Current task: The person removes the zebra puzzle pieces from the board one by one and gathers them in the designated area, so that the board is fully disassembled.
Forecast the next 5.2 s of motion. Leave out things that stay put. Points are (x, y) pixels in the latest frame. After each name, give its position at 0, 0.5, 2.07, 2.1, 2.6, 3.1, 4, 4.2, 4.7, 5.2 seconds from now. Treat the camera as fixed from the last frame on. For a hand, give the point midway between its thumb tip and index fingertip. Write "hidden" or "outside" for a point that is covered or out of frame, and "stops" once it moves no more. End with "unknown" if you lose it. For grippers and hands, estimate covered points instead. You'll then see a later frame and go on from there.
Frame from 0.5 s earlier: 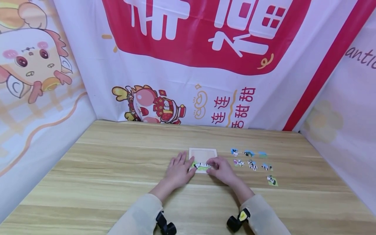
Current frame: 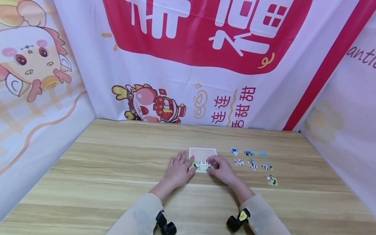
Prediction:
zebra legs puzzle piece with grass edge: (203, 166) (204, 165) (257, 165) (257, 165) (262, 175) (261, 176) (259, 177) stops
right hand: (203, 165) (204, 165) (255, 164) (255, 165) (260, 174) (259, 175) (257, 176) (257, 176) (257, 176) (259, 174)

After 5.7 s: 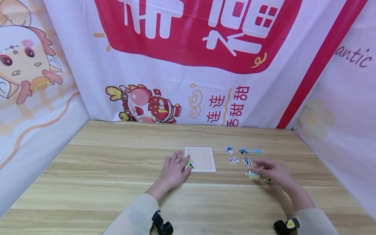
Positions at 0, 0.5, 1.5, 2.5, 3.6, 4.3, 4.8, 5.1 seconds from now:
green corner zebra puzzle piece: (191, 164) (191, 164) (191, 164) (193, 164) (195, 158) (211, 154) (225, 156) (231, 158)
right hand: (250, 165) (226, 154) (193, 160) (191, 165) (194, 159) (210, 154) (224, 156) (230, 158)

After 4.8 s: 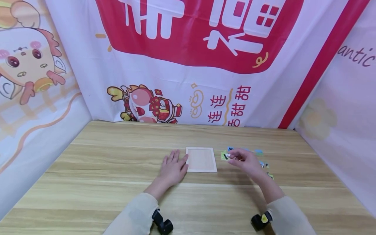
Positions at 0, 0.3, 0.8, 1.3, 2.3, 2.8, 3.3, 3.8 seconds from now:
green corner zebra puzzle piece: (226, 156) (232, 158) (237, 164) (238, 167) (238, 172) stops
right hand: (225, 156) (231, 159) (236, 164) (237, 168) (237, 171) (237, 170) (236, 170) (236, 167)

